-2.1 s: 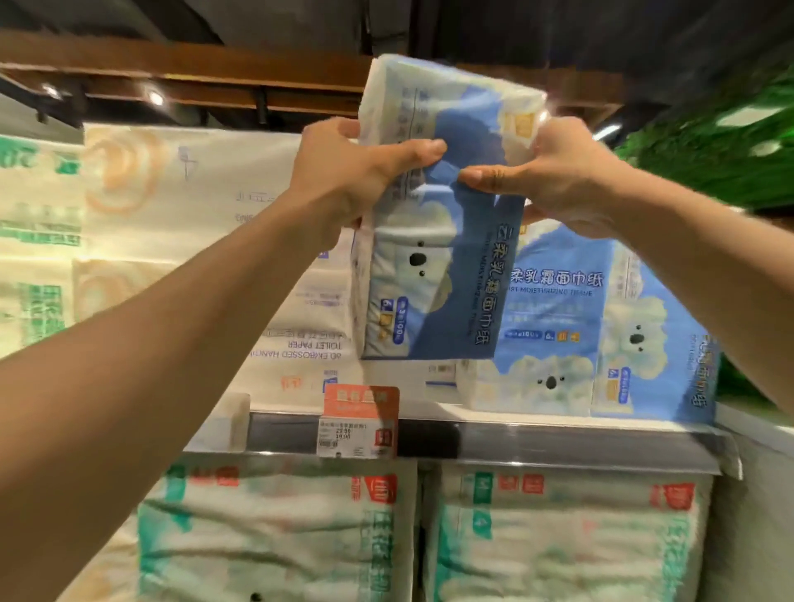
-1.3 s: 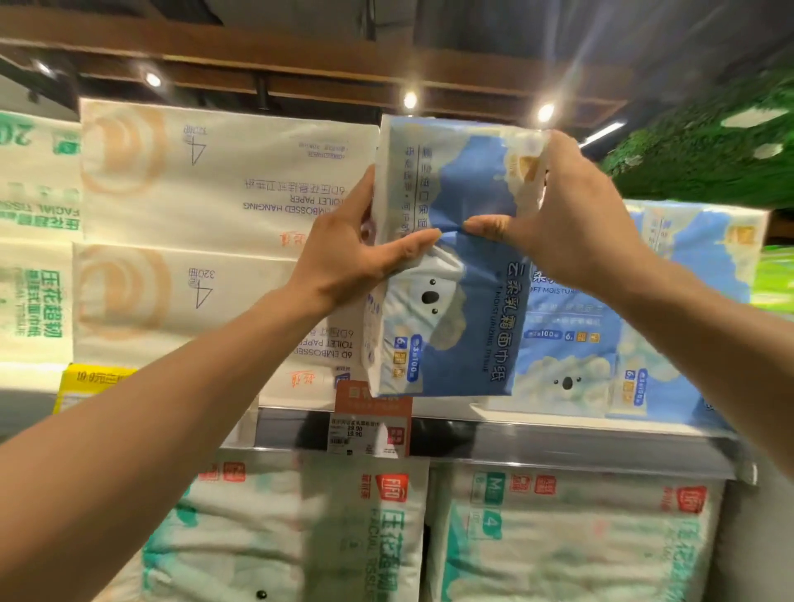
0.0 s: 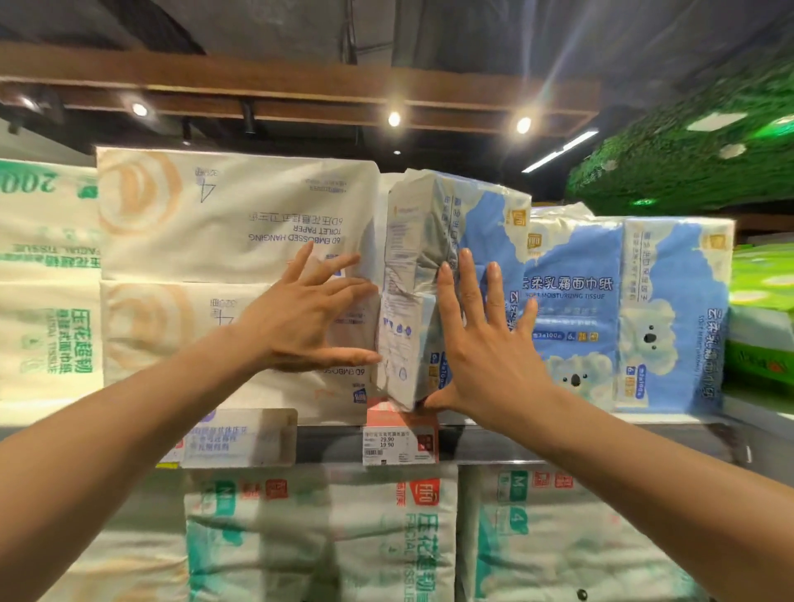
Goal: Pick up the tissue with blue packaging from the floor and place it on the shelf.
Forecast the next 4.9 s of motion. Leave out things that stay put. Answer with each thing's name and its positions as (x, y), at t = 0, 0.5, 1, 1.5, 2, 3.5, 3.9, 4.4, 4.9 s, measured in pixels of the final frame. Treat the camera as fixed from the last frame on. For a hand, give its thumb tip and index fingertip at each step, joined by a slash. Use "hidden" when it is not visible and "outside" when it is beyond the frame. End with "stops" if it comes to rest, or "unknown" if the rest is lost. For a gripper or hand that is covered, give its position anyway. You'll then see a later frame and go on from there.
blue and white koala tissue pack: (457, 292) (444, 292) (444, 303) (454, 302) (449, 310) hidden hidden hidden hidden
left hand: (379, 353)/(376, 280) (376, 366)/(376, 285) (378, 335)/(374, 289) (431, 378)/(403, 270) (429, 340)/(399, 225) unknown
right hand: (407, 398)/(450, 264) (399, 417)/(398, 298) (386, 412)/(380, 270) (452, 385)/(463, 257) (444, 387)/(453, 275) unknown

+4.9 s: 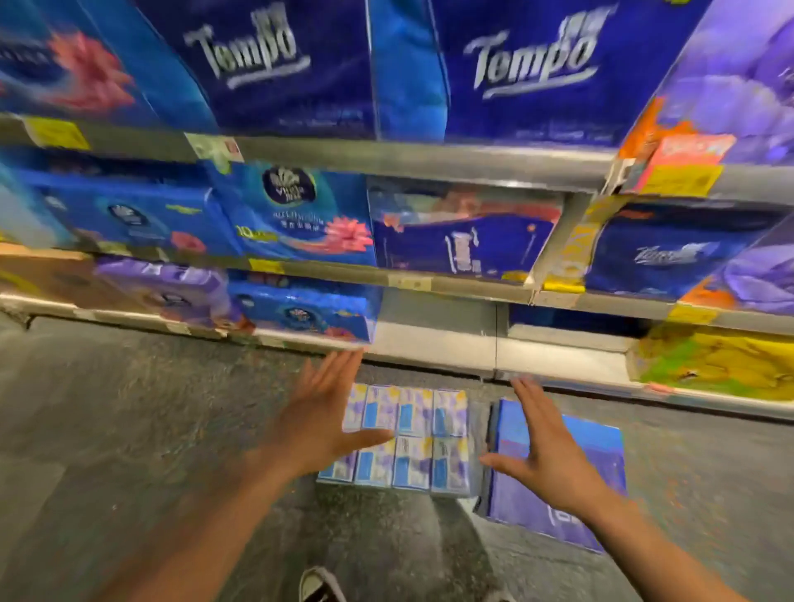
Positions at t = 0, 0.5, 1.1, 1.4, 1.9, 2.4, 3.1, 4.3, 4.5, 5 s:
light blue floral Tempo Mini tissue multipack: (397, 439) (397, 439) (398, 441) (403, 439) (404, 439) (407, 432) (463, 352) (440, 327) stops
left hand: (392, 431)/(358, 341) (360, 491)/(335, 429) (352, 469)/(325, 425) (341, 435)/(311, 402) (338, 451)/(333, 439) (349, 439)/(341, 435) (395, 350)/(379, 337) (394, 306)/(375, 296) (407, 324)/(387, 297) (504, 387)/(479, 347)
right hand: (482, 457)/(509, 377) (433, 509)/(466, 451) (442, 471)/(461, 475) (450, 433)/(460, 440) (464, 447)/(471, 447) (455, 439)/(467, 433) (543, 353)/(546, 346) (493, 311)/(505, 321) (502, 344)/(531, 334) (598, 416)/(624, 390)

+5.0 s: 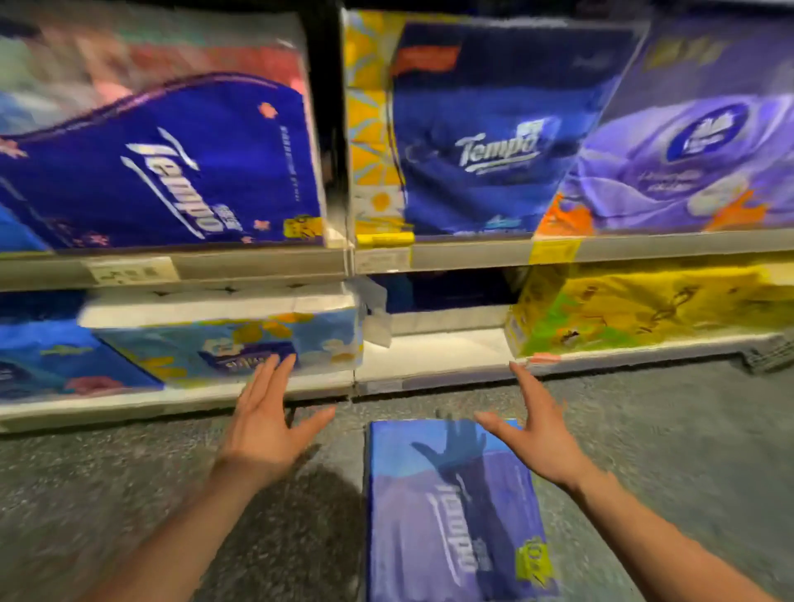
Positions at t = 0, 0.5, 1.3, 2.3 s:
dark blue Tempo tissue pack: (457, 515) (457, 515) (462, 518) (511, 352)
left hand: (333, 409)/(288, 353) (438, 525)/(383, 471) (415, 450)/(405, 457) (451, 360)/(416, 330)
right hand: (477, 419)/(508, 366) (521, 499)/(534, 444) (505, 438)/(500, 461) (612, 322)/(589, 309)

